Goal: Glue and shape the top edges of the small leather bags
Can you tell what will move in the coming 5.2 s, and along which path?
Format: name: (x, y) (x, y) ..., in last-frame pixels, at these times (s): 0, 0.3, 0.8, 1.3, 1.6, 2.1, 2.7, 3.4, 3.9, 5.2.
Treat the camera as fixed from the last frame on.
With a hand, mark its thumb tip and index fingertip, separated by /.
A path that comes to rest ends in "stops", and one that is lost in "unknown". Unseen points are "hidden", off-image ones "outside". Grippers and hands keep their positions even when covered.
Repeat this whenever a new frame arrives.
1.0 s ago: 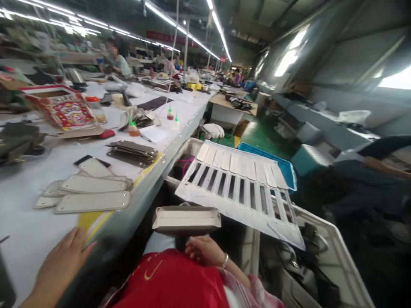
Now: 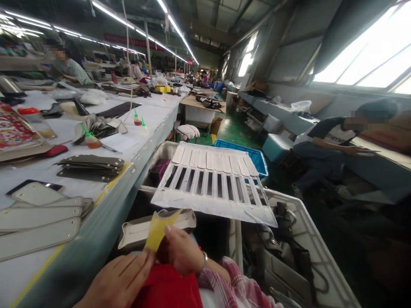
olive leather bag with cream base: (145, 231) (163, 223) (165, 225) (162, 225) (162, 222) (165, 225) (163, 223) (164, 224) (155, 230) (153, 223)
yellow plastic scraper: (159, 229) (211, 216) (196, 210) (196, 208) (196, 208) (197, 209) (194, 207) (190, 207) (212, 243) (194, 220)
left hand: (134, 276)/(155, 262) (179, 221)/(183, 214) (188, 185)/(190, 194) (185, 189)/(191, 199) (187, 193)/(192, 201) (188, 206)/(190, 212) (188, 226)/(181, 211) (177, 230)/(169, 202) (192, 230)/(187, 206) (185, 233)/(189, 204)

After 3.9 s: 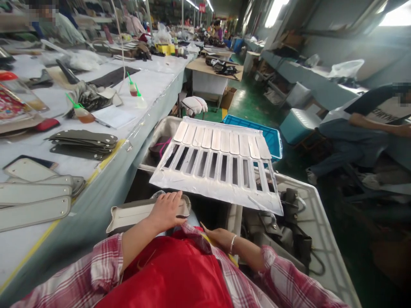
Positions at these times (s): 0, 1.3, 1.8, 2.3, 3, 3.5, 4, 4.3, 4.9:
olive leather bag with cream base: (145, 216) (141, 209) (142, 209) (139, 210) (142, 214) (139, 212) (140, 214) (147, 217) (145, 213)
yellow plastic scraper: (204, 234) (188, 214) (186, 212) (193, 206) (203, 198) (203, 194) (194, 189) (188, 227) (189, 230)
left hand: (185, 218)/(182, 192) (176, 220)/(183, 190) (183, 223)/(183, 192) (179, 218)/(182, 192) (178, 220)/(177, 193) (178, 219)/(178, 193) (177, 221)/(177, 193) (172, 205)/(174, 186) (198, 200)/(194, 192)
right hand: (205, 228)/(204, 227) (189, 214)/(190, 214) (185, 214)/(184, 212) unknown

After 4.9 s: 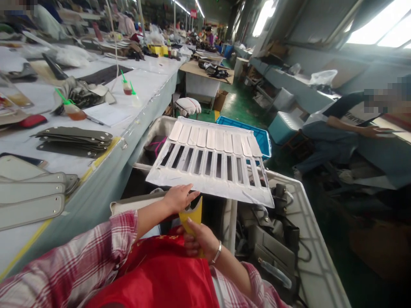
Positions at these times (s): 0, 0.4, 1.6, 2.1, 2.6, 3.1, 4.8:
yellow plastic scraper: (191, 220) (199, 216) (212, 192) (203, 189) (174, 188) (146, 187) (123, 191)
left hand: (199, 193)/(194, 186) (199, 196)/(196, 186) (179, 209)/(182, 190) (177, 215)/(180, 189) (171, 216)/(172, 188) (100, 205)/(114, 197) unknown
right hand: (188, 216)/(180, 231) (193, 213)/(190, 229) (203, 189)/(200, 192) (196, 185)/(193, 186) unknown

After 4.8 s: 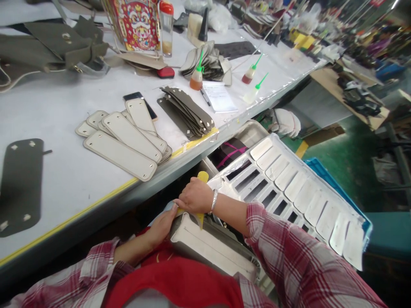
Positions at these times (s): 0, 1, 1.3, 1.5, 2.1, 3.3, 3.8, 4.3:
olive leather bag with cream base: hidden (214, 249) (215, 250) (214, 252) (214, 260) (215, 263) (217, 254) (219, 245)
yellow plastic scraper: (200, 210) (199, 213) (200, 212) (201, 215) (214, 232) (156, 283) (154, 271) (168, 252)
right hand: (173, 203)/(185, 201) (176, 200)/(186, 202) (174, 204)/(186, 203) (176, 209)/(188, 206) (202, 217)/(206, 215) (163, 272)/(165, 273) (170, 256)/(162, 262) (178, 245)/(163, 249)

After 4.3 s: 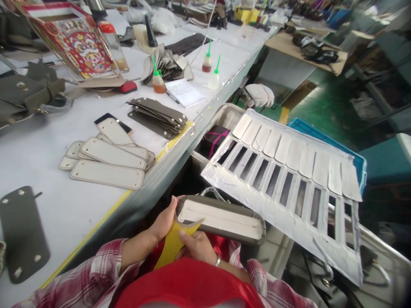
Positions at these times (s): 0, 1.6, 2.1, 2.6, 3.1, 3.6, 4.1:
olive leather bag with cream base: (220, 220) hidden hidden (229, 234) (221, 232) (217, 226) (215, 228)
yellow plastic scraper: (175, 240) hidden hidden (184, 248) (282, 288) (264, 276) (279, 285)

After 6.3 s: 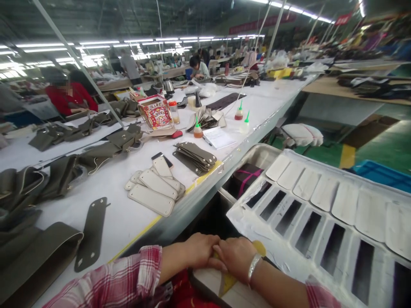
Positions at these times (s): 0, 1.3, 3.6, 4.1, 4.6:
olive leather bag with cream base: (228, 289) (233, 283) (240, 286) hidden hidden
yellow plastic scraper: (230, 275) (225, 223) (173, 257) (157, 251) (109, 229)
left hand: (225, 272)/(218, 251) (197, 237)/(208, 239) (183, 269)/(193, 253) unknown
right hand: (217, 249)/(223, 253) (223, 200)/(220, 224) (175, 232)/(176, 256) (157, 235)/(161, 253) (128, 227)/(129, 215)

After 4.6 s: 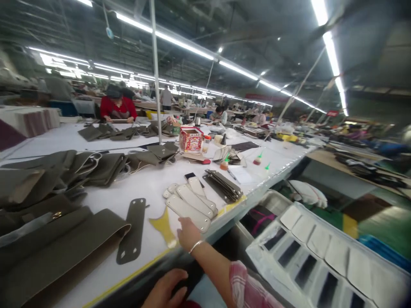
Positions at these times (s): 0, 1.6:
dark olive studded base panel: (132, 230) outside
right hand: (181, 231)/(179, 220) outside

